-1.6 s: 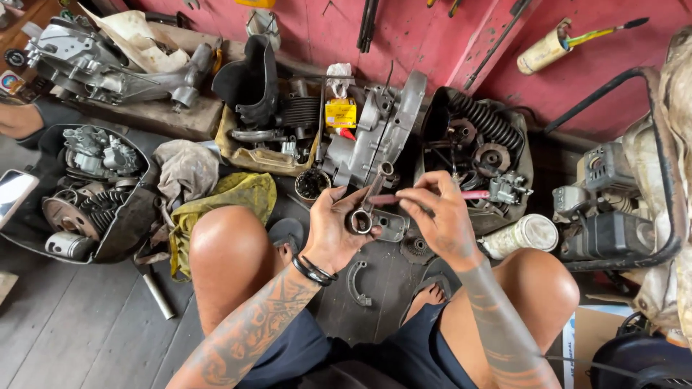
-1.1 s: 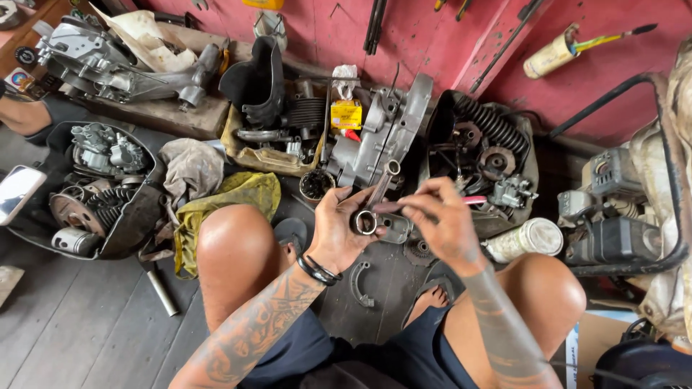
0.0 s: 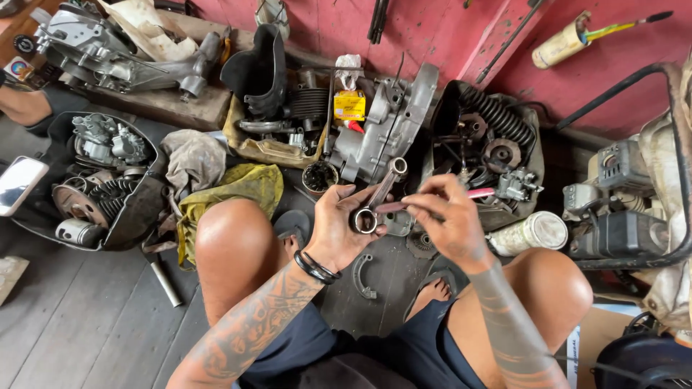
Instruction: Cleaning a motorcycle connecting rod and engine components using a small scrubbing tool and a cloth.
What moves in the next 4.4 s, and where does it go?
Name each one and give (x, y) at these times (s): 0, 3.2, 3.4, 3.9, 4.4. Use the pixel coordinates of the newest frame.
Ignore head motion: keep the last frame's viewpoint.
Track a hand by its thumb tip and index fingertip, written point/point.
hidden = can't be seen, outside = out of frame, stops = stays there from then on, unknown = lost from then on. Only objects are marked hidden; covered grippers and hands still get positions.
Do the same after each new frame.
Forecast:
metal connecting rod: (381, 193) (376, 166) (398, 170) (402, 167) (409, 171)
pink-red toothbrush: (430, 201) (676, 117) (520, 107) (492, 142) (498, 136)
left hand: (352, 186)/(388, 186) (366, 179)/(381, 145) (387, 181)/(401, 160) (395, 173)/(410, 159) (402, 176)/(418, 162)
right hand: (412, 207)/(404, 204) (667, 83)/(674, 102) (522, 118)/(515, 103) (487, 144)/(480, 133) (480, 146)/(476, 134)

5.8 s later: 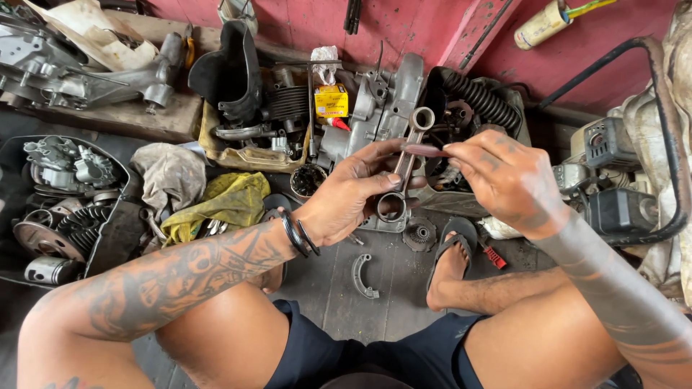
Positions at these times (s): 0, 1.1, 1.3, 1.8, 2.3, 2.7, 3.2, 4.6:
metal connecting rod: (405, 164) (418, 167) (419, 169) (422, 167) (419, 170) (418, 168) (417, 160) (408, 141)
pink-red toothbrush: (460, 155) (487, 145) (489, 150) (488, 151) (489, 153) (468, 181) (449, 180) (446, 174)
left hand: (406, 180)/(423, 148) (407, 176)/(429, 152) (407, 177)/(425, 153) (411, 177)/(431, 152) (407, 180)/(423, 153) (406, 174)/(422, 150) (373, 136)/(413, 140) (371, 123)/(408, 121)
right hand: (458, 155)/(453, 146) (471, 159)/(460, 147) (477, 156)/(466, 147) (479, 159)/(468, 149) (477, 161)/(466, 150) (463, 179)/(451, 169) (439, 183)/(433, 179) (431, 178)/(424, 175)

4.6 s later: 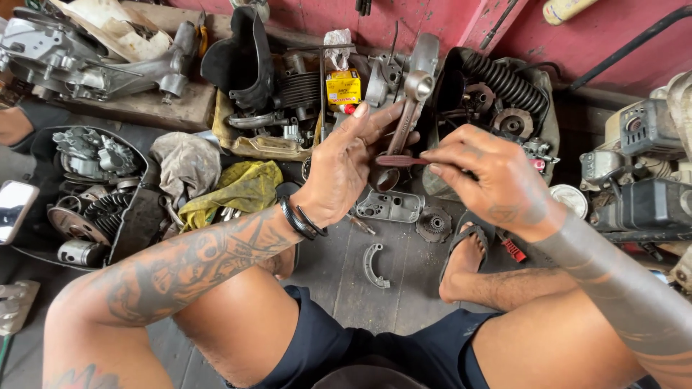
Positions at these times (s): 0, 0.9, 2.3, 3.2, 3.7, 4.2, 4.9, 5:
metal connecting rod: (404, 128) (406, 134) (437, 166) (420, 163) (417, 162) (414, 158) (411, 151) (409, 150)
pink-red toothbrush: (446, 162) (463, 158) (528, 117) (519, 129) (517, 137) (516, 132) (503, 135) (486, 154)
left hand: (364, 109)/(406, 105) (374, 113)/(415, 109) (424, 192)/(452, 141) (410, 190)/(430, 143) (418, 183)/(421, 140) (418, 178)/(420, 143) (416, 170)/(417, 140) (414, 170)/(418, 141)
right hand: (429, 166)/(423, 164) (449, 159)/(439, 148) (522, 119)/(517, 106) (504, 131)/(499, 121) (488, 141)/(476, 134) (479, 138)/(477, 129) (478, 140)/(476, 128) (467, 152)/(462, 143)

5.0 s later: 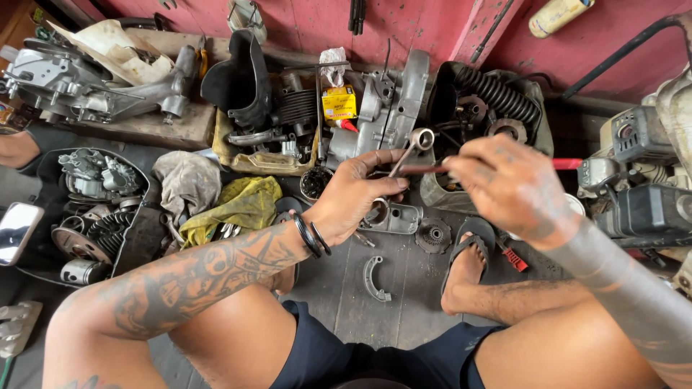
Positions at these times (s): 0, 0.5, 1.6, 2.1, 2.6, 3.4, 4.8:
metal connecting rod: (401, 165) (402, 177) (407, 169) (402, 166) (399, 151) (394, 155) (403, 158)
pink-red toothbrush: (476, 168) (460, 171) (444, 180) (443, 174) (464, 152) (462, 156) (438, 182)
left hand: (406, 184)/(410, 156) (393, 172)/(414, 158) (391, 172)/(412, 158) (384, 158)/(406, 147) (373, 141)/(394, 135) (367, 135)/(388, 133) (369, 143)/(389, 146)
right hand: (457, 166)/(451, 158) (451, 167)/(447, 160) (449, 177)/(438, 173) (442, 174)/(436, 174) (449, 165)/(443, 156) (450, 160)/(444, 154) (432, 172)/(426, 171)

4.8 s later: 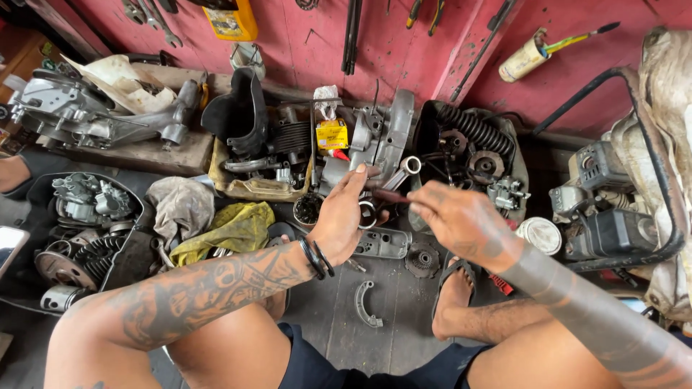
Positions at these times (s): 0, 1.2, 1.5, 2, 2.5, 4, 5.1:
metal connecting rod: (393, 184) (390, 188) (393, 185) (392, 186) (392, 183) (379, 189) (384, 195)
pink-red toothbrush: (424, 204) (444, 180) (432, 197) (421, 198) (424, 203) (428, 193) (439, 187)
right hand: (419, 195)/(413, 195) (431, 185)/(423, 182) (421, 194)/(416, 194) (421, 194)/(414, 195) (417, 200)/(410, 205) (415, 196)/(416, 194) (422, 195)/(423, 200)

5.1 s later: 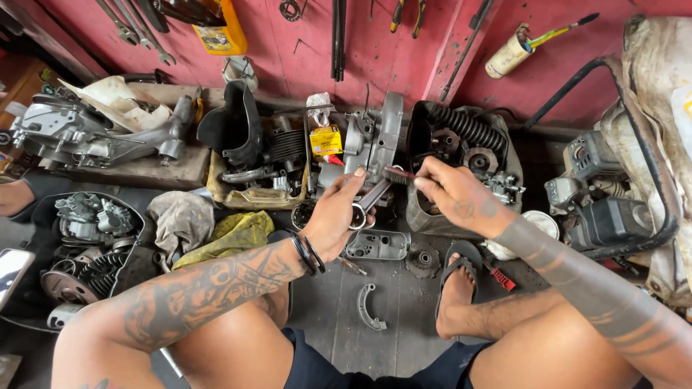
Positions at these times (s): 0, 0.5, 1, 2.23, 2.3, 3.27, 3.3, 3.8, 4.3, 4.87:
pink-red toothbrush: (427, 184) (413, 193) (406, 198) (404, 200) (409, 193) (395, 205) (395, 203) (399, 204) (399, 210) (401, 203)
right hand: (411, 192)/(413, 197) (402, 199)/(402, 198) (397, 198)/(397, 200) (395, 201)/(395, 201) (402, 188)/(402, 191) (388, 202)/(393, 206) (390, 197)/(396, 202) (394, 198)/(397, 205) stops

